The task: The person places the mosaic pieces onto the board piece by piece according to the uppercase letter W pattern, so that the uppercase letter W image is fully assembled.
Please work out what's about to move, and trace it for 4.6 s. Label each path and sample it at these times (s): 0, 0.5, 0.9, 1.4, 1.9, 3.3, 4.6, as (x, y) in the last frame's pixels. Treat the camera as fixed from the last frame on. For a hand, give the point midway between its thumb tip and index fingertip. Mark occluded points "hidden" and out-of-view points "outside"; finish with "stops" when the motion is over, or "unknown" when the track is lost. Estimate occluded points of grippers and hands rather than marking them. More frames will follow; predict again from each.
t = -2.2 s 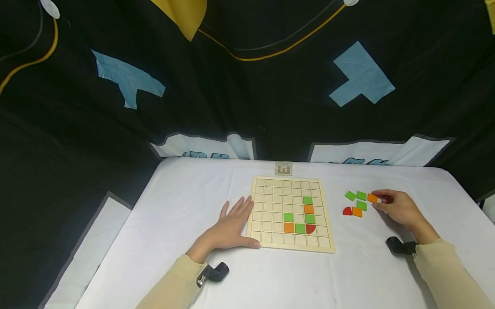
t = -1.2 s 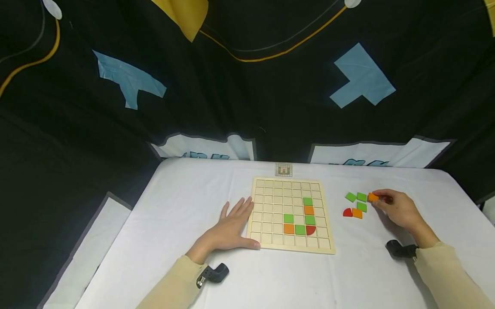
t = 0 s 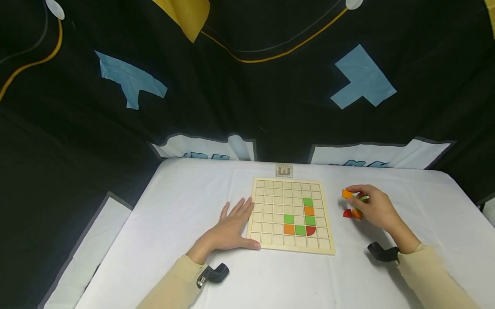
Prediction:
orange square tile: (347, 195) (327, 197) (313, 198) (296, 205) (291, 208) stops
right hand: (340, 195) (322, 197) (306, 199) (289, 205) (283, 207) (285, 206) (340, 206)

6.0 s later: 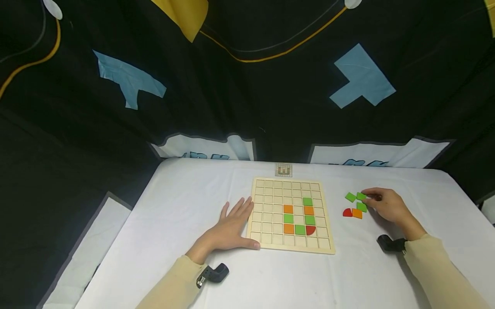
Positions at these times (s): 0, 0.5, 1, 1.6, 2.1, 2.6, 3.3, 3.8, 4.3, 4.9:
green square tile: (361, 197) (361, 196) (363, 195) (352, 190) (337, 192) (319, 200) (296, 213) (283, 223) (279, 227) (278, 228)
right hand: (357, 196) (356, 197) (358, 195) (347, 190) (332, 193) (314, 201) (291, 214) (278, 223) (273, 226) (272, 228)

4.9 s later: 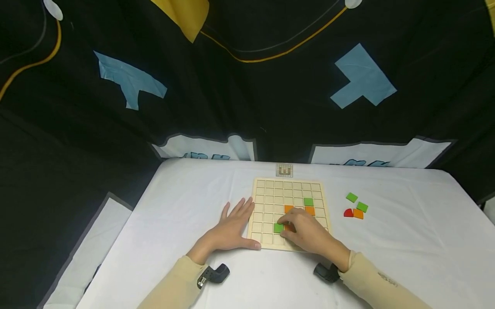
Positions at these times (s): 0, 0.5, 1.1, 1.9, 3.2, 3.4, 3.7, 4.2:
red quarter-circle tile: (349, 213) (349, 213) (349, 213) (349, 213) (348, 213) (346, 212) (340, 212) (322, 215)
right hand: (273, 228) (275, 226) (295, 215) (332, 212) (340, 212) (338, 211) (332, 211) (315, 214)

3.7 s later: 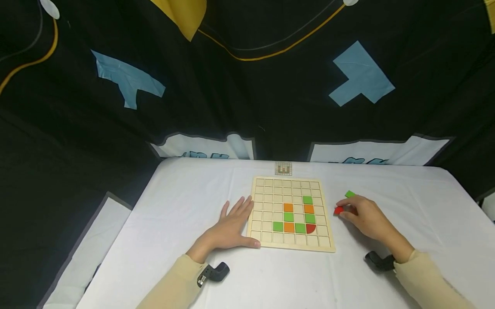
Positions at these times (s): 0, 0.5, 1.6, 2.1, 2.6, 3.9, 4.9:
red quarter-circle tile: (339, 210) (321, 214) (283, 224) (272, 225) (268, 226) stops
right hand: (331, 209) (314, 212) (275, 222) (264, 223) stops

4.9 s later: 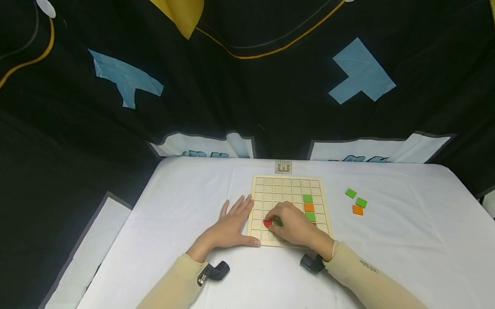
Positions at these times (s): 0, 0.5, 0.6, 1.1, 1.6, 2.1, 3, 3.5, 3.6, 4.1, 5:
green square tile: (351, 193) (351, 193) (351, 193) (351, 193) (351, 193) (351, 193) (351, 194) (351, 191) (349, 189) (334, 188) (301, 198)
right hand: (261, 224) (277, 213) (284, 210) (318, 203) (338, 201) (345, 194) (346, 195) (345, 191) (343, 190) (328, 188) (296, 198)

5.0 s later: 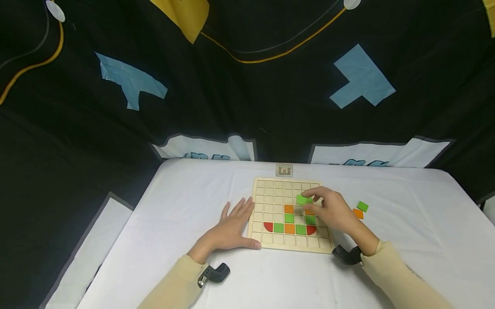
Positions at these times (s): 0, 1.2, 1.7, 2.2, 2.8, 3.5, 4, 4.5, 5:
green square tile: (302, 200) (273, 216) (269, 216) stops
right hand: (297, 200) (267, 215) (264, 215) (263, 216) (264, 215) (295, 203) (322, 204) (342, 208) (350, 211)

